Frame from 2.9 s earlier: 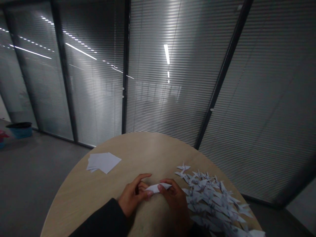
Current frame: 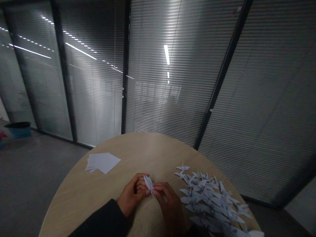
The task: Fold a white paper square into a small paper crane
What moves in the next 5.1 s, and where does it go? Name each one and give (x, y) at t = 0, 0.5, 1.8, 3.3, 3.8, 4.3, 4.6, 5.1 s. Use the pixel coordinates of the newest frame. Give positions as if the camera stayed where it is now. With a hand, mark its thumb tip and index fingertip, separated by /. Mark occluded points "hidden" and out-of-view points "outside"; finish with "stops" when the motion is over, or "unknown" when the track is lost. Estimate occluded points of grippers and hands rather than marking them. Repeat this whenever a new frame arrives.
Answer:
partly folded white paper crane: (150, 185) (149, 188) (152, 190) (152, 191) (151, 192) (152, 194) (153, 195) (154, 197)
left hand: (153, 192)/(149, 177) (151, 194)/(151, 178) (150, 192)/(150, 191) (151, 192)/(152, 183) (153, 199)/(152, 192) (152, 200)/(152, 192) (153, 200)/(153, 196) (154, 202)/(151, 208)
right hand: (155, 189)/(153, 192) (157, 192)/(154, 192) (153, 194)/(151, 191) (153, 191)/(152, 193) (154, 192)/(153, 195) (151, 194)/(151, 195) (153, 194)/(154, 199) (152, 195)/(153, 198)

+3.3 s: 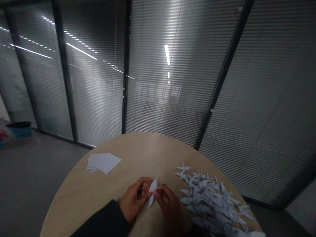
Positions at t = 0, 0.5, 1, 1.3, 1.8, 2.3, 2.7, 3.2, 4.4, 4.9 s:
partly folded white paper crane: (153, 192) (152, 193) (153, 195) (154, 195) (155, 198) (155, 196) (157, 195) (160, 191) (158, 193) (156, 195)
left hand: (152, 192)/(153, 184) (154, 200)/(153, 192) (153, 200)/(153, 192) (154, 200)/(154, 196) (155, 203)/(152, 209) (158, 201)/(152, 209) (157, 204)/(153, 213) (154, 194)/(153, 203) (153, 197)/(148, 203) (155, 201)/(151, 203)
right hand: (154, 191)/(153, 194) (155, 192)/(154, 196) (152, 195)/(152, 196) (154, 194)/(155, 199) (152, 195)/(153, 199) (154, 193)/(154, 195) (154, 192)/(155, 196) (160, 185)/(161, 191) (158, 188)/(157, 193) (154, 194)/(153, 192)

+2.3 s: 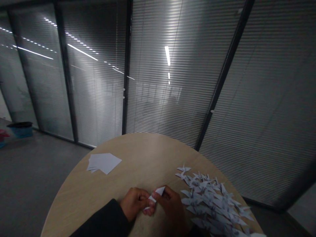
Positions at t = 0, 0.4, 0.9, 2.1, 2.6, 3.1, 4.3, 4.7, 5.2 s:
partly folded white paper crane: (156, 196) (157, 196) (161, 192) (158, 193) (156, 196) (156, 196) (153, 193) stops
left hand: (158, 201)/(152, 210) (158, 205)/(153, 213) (154, 195)/(154, 204) (153, 198)/(148, 203) (156, 201)/(151, 203) (153, 199)/(150, 205) (157, 195)/(153, 199) (155, 197)/(153, 199) (151, 193)/(152, 195)
right hand: (154, 194)/(154, 195) (155, 193)/(155, 197) (161, 186)/(161, 192) (158, 188)/(157, 193) (154, 194)/(153, 193) (154, 194)/(155, 191) (156, 193)/(156, 190) (155, 192)/(151, 197) (155, 197)/(149, 195)

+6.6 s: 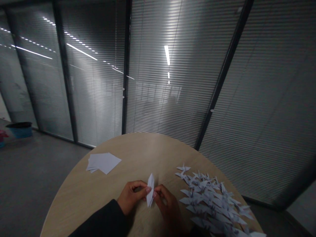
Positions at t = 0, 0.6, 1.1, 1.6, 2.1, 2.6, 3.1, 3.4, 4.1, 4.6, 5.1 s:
partly folded white paper crane: (150, 190) (150, 190) (151, 192) (154, 191) (155, 191) (156, 192) (156, 193) (156, 195) (149, 205) (146, 204) (146, 200)
left hand: (153, 190)/(151, 195) (154, 190)/(152, 194) (153, 189)/(151, 194) (156, 194)/(156, 193) (158, 201)/(158, 190) (158, 206)/(158, 191) (159, 207)/(157, 194) (158, 204)/(156, 197) (151, 190)/(151, 192) (150, 193)/(149, 191) (150, 193)/(150, 193)
right hand: (153, 193)/(152, 197) (155, 190)/(155, 200) (152, 192)/(153, 202) (155, 192)/(155, 201) (154, 191)/(154, 195) (155, 191)/(157, 197) (155, 191)/(155, 196) (155, 192)/(155, 197) (151, 198)/(145, 201) (149, 201)/(144, 202) (147, 203)/(146, 205)

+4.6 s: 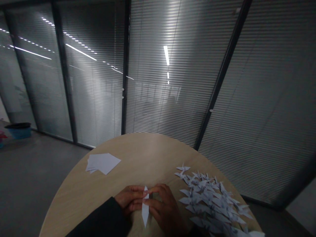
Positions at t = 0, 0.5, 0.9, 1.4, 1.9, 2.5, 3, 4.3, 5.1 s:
partly folded white paper crane: (146, 204) (146, 200) (147, 195) (147, 193) (148, 193) (149, 192) stops
left hand: (149, 194)/(148, 191) (149, 193)/(149, 193) (150, 193)/(149, 192) (149, 191)/(148, 191) (150, 192)/(147, 191) (150, 187)/(149, 189) (149, 185)/(146, 187) (154, 195)/(152, 187) (152, 190)/(150, 189)
right hand: (149, 201)/(143, 202) (146, 203)/(145, 205) (146, 202)/(146, 203) (148, 201)/(149, 200) (150, 199)/(153, 193) (150, 199)/(155, 194) (151, 195)/(155, 193) (154, 191)/(154, 192) (153, 191)/(152, 194)

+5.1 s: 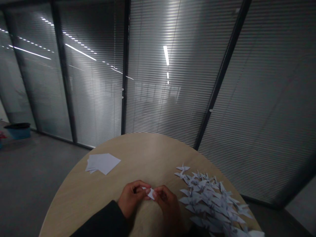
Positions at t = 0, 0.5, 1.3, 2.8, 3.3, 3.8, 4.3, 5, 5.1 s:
right hand: (153, 191)/(152, 194) (152, 190)/(150, 198) (154, 190)/(153, 201) (150, 194)/(150, 186) (152, 192)/(151, 189) (152, 192)/(150, 191) (155, 189)/(151, 194) (158, 189)/(153, 192) (158, 188)/(153, 192)

